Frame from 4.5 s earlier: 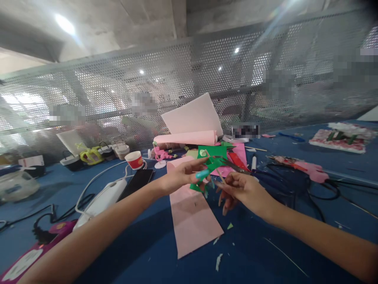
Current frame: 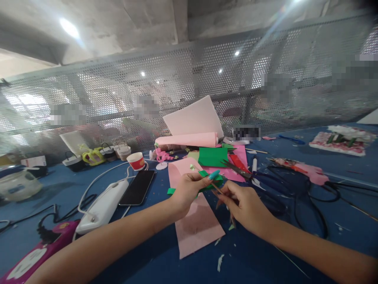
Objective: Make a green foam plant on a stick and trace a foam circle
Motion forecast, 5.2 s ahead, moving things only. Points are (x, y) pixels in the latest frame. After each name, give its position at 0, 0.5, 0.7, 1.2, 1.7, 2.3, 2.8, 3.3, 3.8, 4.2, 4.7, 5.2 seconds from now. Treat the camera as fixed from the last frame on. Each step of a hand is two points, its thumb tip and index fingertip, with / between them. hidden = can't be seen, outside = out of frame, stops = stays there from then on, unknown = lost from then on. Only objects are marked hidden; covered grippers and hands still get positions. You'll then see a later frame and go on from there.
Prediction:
wooden stick with foam bud and leaves: (211, 184) (211, 185) (211, 184) (212, 184) (212, 184) (211, 186) (210, 184) (211, 180) (212, 180) (217, 172) (220, 167) (227, 165)
long green foam strip: (172, 192) (173, 191) (172, 192) (172, 195) (174, 194) (179, 191) (178, 189) (179, 184) (206, 174) (209, 175) (207, 175) (214, 178)
left hand: (218, 177)/(216, 182) (219, 177)/(215, 185) (219, 180)/(215, 183) (221, 176)/(220, 186) (221, 176)/(220, 186) (225, 181)/(226, 182) (218, 177)/(218, 170) (216, 183)/(220, 172) (216, 183)/(216, 167) (217, 182)/(213, 179) (209, 178)/(208, 181) (209, 192)/(219, 182)
right hand: (218, 193)/(222, 201) (218, 195)/(223, 203) (218, 195)/(222, 202) (218, 194)/(223, 201) (222, 194)/(222, 201) (220, 195)/(220, 201) (220, 194)/(217, 199) (221, 190)/(219, 194) (219, 189)/(220, 195) (220, 182)/(227, 188) (223, 176)/(223, 185) (224, 174)/(231, 181)

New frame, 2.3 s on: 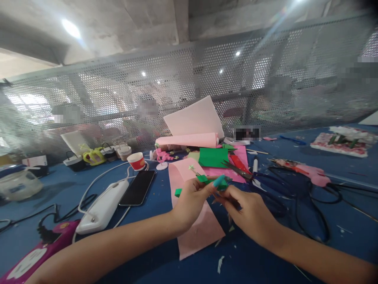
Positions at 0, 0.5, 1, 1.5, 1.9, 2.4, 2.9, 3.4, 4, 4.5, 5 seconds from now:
wooden stick with foam bud and leaves: (211, 187) (210, 185) (211, 181) (212, 181) (217, 173) (221, 168) (228, 166) (225, 164) (217, 171) (216, 175) (212, 180)
long green foam strip: (179, 192) (178, 190) (179, 185) (206, 175) (209, 176) (207, 176) (215, 179) (212, 184) (204, 218) (213, 213) (224, 197)
left hand: (226, 182)/(226, 183) (218, 178)/(219, 171) (216, 184)/(220, 173) (216, 184)/(217, 168) (217, 183)/(213, 180) (209, 179)/(208, 182) (210, 193)/(220, 183) (219, 199)/(228, 177) (194, 210)/(224, 193) (216, 208)/(222, 199) (213, 204)/(213, 201)
right hand: (221, 196)/(221, 202) (220, 195)/(218, 200) (221, 191)/(219, 195) (220, 190)/(221, 196) (220, 183)/(228, 189) (223, 177)/(224, 186) (224, 175)/(231, 182) (228, 174)/(233, 185) (220, 182)/(223, 189) (219, 185)/(224, 191) (215, 191)/(221, 196)

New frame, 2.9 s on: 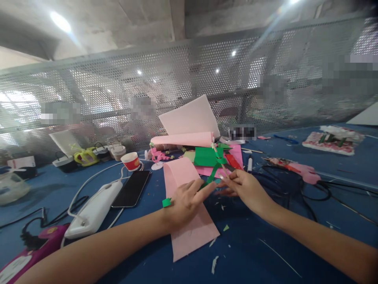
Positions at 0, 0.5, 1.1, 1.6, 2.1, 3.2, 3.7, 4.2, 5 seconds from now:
wooden stick with foam bud and leaves: (223, 166) (219, 164) (212, 171) (211, 175) (207, 180) (202, 187) (201, 185) (203, 186) (207, 172)
long green foam strip: (210, 179) (207, 184) (198, 219) (208, 213) (218, 197) (207, 183) (209, 182) (203, 182) (201, 184)
left hand: (204, 193)/(214, 183) (213, 200)/(222, 177) (188, 211)/(218, 193) (211, 208)/(216, 199) (207, 204)/(208, 202) (207, 188)/(185, 175) (209, 187)/(210, 168) (210, 191)/(211, 175) (210, 190)/(212, 175)
right hand: (219, 175)/(226, 182) (222, 173)/(227, 184) (215, 182)/(218, 189) (214, 185)/(218, 191) (209, 192)/(215, 196) (202, 199)/(204, 204) (203, 199)/(203, 213) (203, 200)/(202, 209) (208, 192)/(208, 196)

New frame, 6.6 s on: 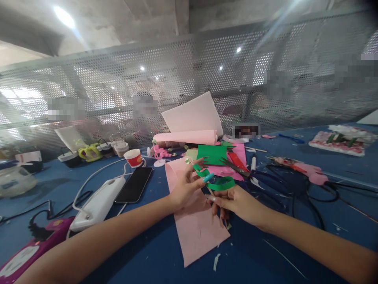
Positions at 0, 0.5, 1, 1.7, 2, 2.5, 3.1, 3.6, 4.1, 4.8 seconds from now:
wooden stick with foam bud and leaves: (206, 183) (203, 187) (206, 175) (214, 169) stops
long green foam strip: (221, 185) (219, 194) (204, 182) (205, 182) (203, 185) (224, 191) (207, 179) (203, 175) (212, 163) (207, 168)
left hand: (210, 179)/(207, 161) (213, 191)/(216, 168) (214, 196)/(216, 182) (213, 188)/(214, 173) (212, 188)/(215, 176) (205, 190)/(218, 178) (214, 190)/(216, 176) (212, 190)/(209, 164) (186, 163)/(199, 155) (204, 179)/(209, 166)
right hand: (208, 199)/(209, 208) (208, 204)/(207, 215) (213, 194)/(211, 206) (215, 186)/(215, 190) (215, 186)/(215, 191) (215, 185)/(216, 191) (215, 187)/(214, 195) (217, 184)/(213, 194) (217, 186)/(213, 196) (220, 184)/(215, 193)

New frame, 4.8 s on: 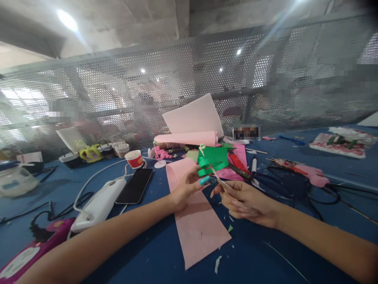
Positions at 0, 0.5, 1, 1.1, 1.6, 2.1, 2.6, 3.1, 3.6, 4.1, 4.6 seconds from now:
wooden stick with foam bud and leaves: (213, 171) (209, 177) (208, 178) (209, 179) stops
long green foam strip: (208, 170) (211, 173) (210, 171) (211, 178) (219, 188) (215, 180) (214, 179) (213, 177) (210, 173) (216, 182) (214, 178)
left hand: (205, 181)/(210, 168) (205, 176)/(205, 164) (203, 179)/(211, 169) (192, 168)/(209, 166) (208, 179)/(209, 170) (204, 175)/(207, 172) (206, 177)/(206, 168) (207, 176)/(206, 168) (204, 172)/(206, 168) (207, 178)/(207, 175) (209, 175)/(207, 170)
right hand: (221, 186)/(216, 195) (216, 190)/(213, 200) (213, 192)/(212, 200) (214, 191)/(212, 199) (213, 193)/(214, 205) (212, 194)/(212, 203) (212, 192)/(214, 202) (212, 191)/(215, 200) (212, 192)/(215, 203) stops

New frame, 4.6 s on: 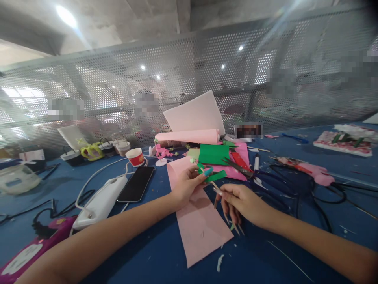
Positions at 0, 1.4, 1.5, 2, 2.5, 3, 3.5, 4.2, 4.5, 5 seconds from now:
wooden stick with foam bud and leaves: (210, 179) (211, 176) (211, 177) (211, 178) (219, 165) (227, 156) (224, 159) (219, 160) stops
long green foam strip: (216, 176) (212, 174) (211, 177) (207, 176) (213, 175) (213, 170) (213, 175) (213, 178) (210, 177) (215, 177)
left hand: (210, 173)/(209, 168) (206, 181)/(208, 158) (208, 187)/(211, 159) (215, 188)/(217, 184) (212, 177)/(213, 173) (205, 175)/(205, 170) (211, 180)/(211, 175) (212, 185)/(203, 156) (206, 181)/(196, 159) (211, 186)/(205, 170)
right hand: (215, 191)/(217, 202) (216, 190)/(217, 202) (217, 192)/(217, 203) (219, 194)/(218, 205) (221, 181)/(220, 192) (228, 172)/(227, 180) (227, 174)/(224, 179) (223, 177)/(216, 184) (221, 181)/(214, 186) (223, 178)/(219, 186)

